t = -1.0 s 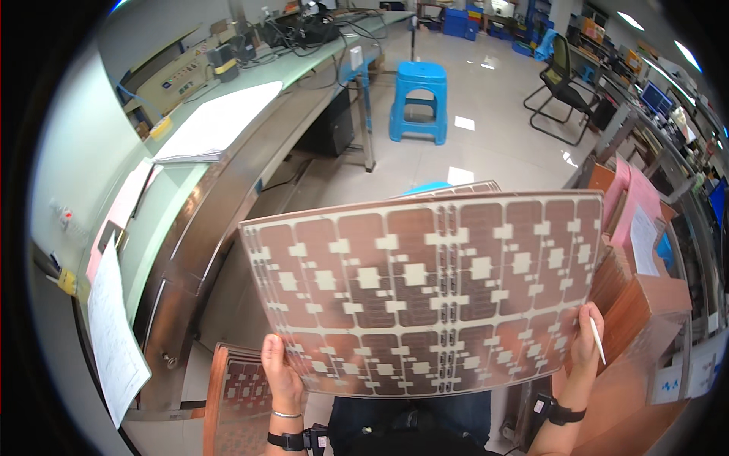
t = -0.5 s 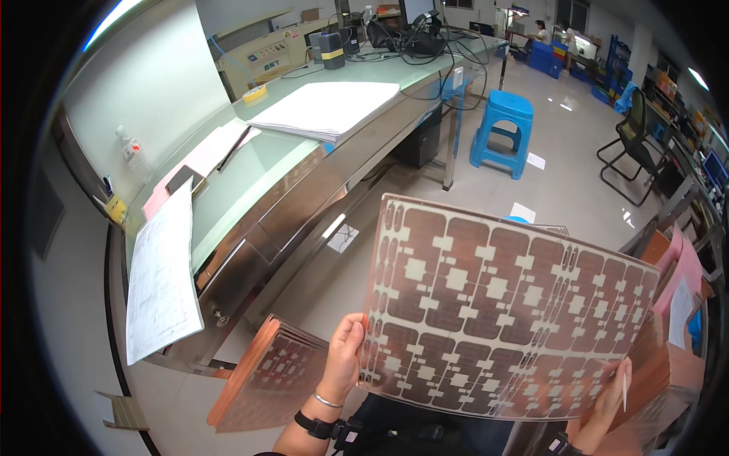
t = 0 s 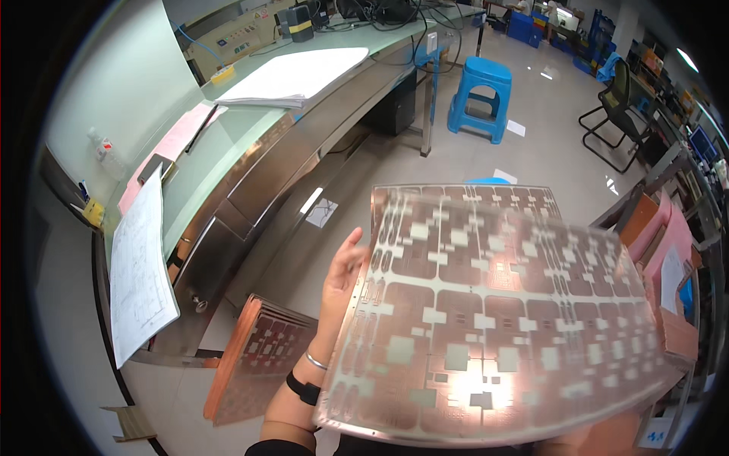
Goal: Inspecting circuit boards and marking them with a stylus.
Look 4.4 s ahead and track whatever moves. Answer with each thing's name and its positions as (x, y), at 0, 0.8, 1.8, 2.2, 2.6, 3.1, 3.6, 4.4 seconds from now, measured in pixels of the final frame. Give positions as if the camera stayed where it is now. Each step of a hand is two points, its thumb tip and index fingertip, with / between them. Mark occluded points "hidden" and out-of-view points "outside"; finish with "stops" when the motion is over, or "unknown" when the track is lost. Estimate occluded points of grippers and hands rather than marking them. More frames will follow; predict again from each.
copper circuit board panel: (501, 313) (494, 282) (543, 285) (540, 278) (530, 269) (517, 267) (513, 277) (659, 417)
white stylus: (617, 364) (607, 377) (610, 383) (609, 383) (605, 380) (604, 374) (606, 379) hidden
left hand: (369, 272)/(369, 250) (372, 281)/(387, 267) (357, 284)/(366, 271) (352, 285)/(359, 272) (351, 290)/(361, 275) (356, 294)/(360, 278) (365, 293)/(372, 276) (412, 274)/(418, 266)
right hand: (651, 304)/(644, 287) (619, 358)/(613, 337) (609, 360)/(614, 335) (607, 360)/(613, 334) (602, 356)/(609, 334) (605, 348)/(611, 331) (606, 354)/(610, 336) unknown

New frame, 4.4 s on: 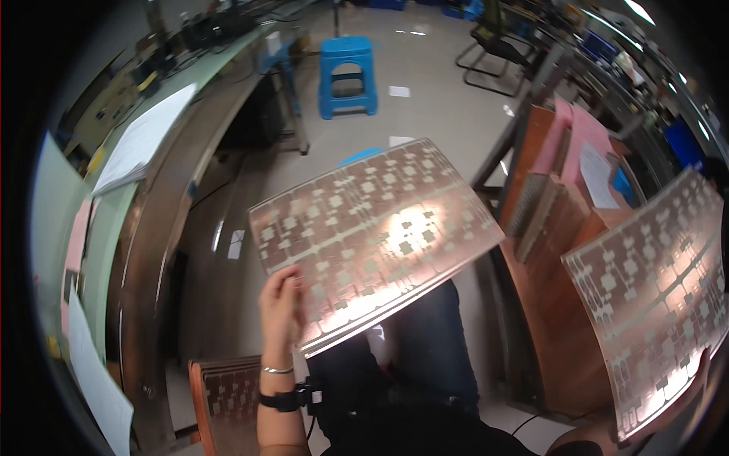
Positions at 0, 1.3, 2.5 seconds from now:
copper circuit board panel: (661, 299) (630, 276) (630, 276)
copper circuit board panel: (370, 237) (380, 239) (377, 273)
left hand: (292, 280)/(297, 270) (275, 291)/(277, 303) (260, 323)/(279, 318)
right hand: (667, 375)/(705, 349) (601, 242)/(603, 226) (516, 257)/(511, 251)

